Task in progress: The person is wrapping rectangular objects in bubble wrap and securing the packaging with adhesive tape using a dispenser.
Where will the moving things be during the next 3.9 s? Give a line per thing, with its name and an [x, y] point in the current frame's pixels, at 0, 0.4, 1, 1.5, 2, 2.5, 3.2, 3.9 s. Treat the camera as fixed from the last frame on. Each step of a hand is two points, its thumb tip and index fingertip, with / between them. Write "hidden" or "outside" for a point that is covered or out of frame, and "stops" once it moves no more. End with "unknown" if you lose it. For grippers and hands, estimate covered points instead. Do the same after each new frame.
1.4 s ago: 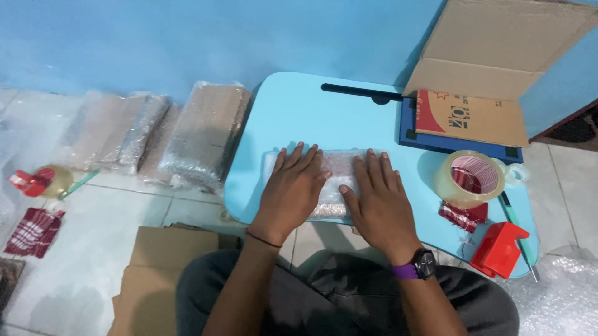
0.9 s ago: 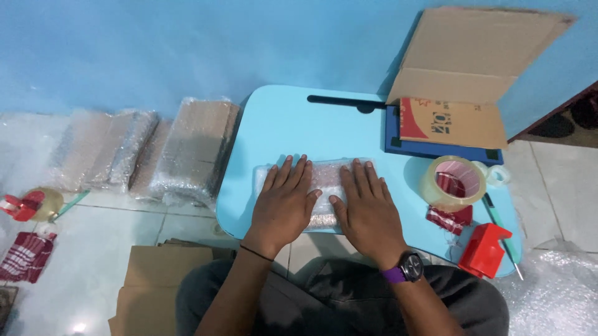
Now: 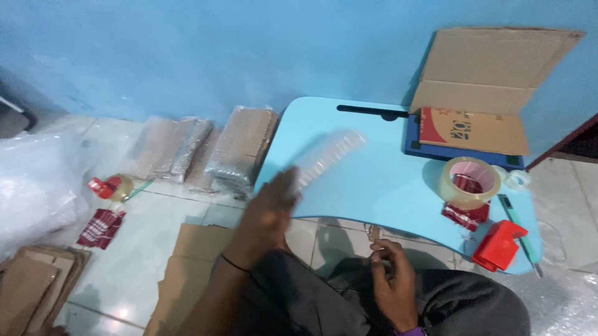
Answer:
bubble-wrapped white and pink package: [322, 161] [234, 119] [246, 130] [253, 135] [249, 142] [249, 135] [255, 125] [255, 127]
left hand: [291, 203]/[293, 171] [233, 141]/[228, 122] [259, 155]/[241, 132] [240, 142]/[212, 125] [214, 159]/[213, 155] [213, 153]/[212, 150] [226, 160]/[224, 148] [220, 154]/[223, 141]
right hand: [374, 262]/[374, 245] [367, 260]/[368, 238] [358, 256]/[361, 234] [318, 206]/[317, 190] [256, 110]/[262, 100] [259, 104]/[261, 97] [248, 87]/[251, 86] [249, 91]/[253, 88]

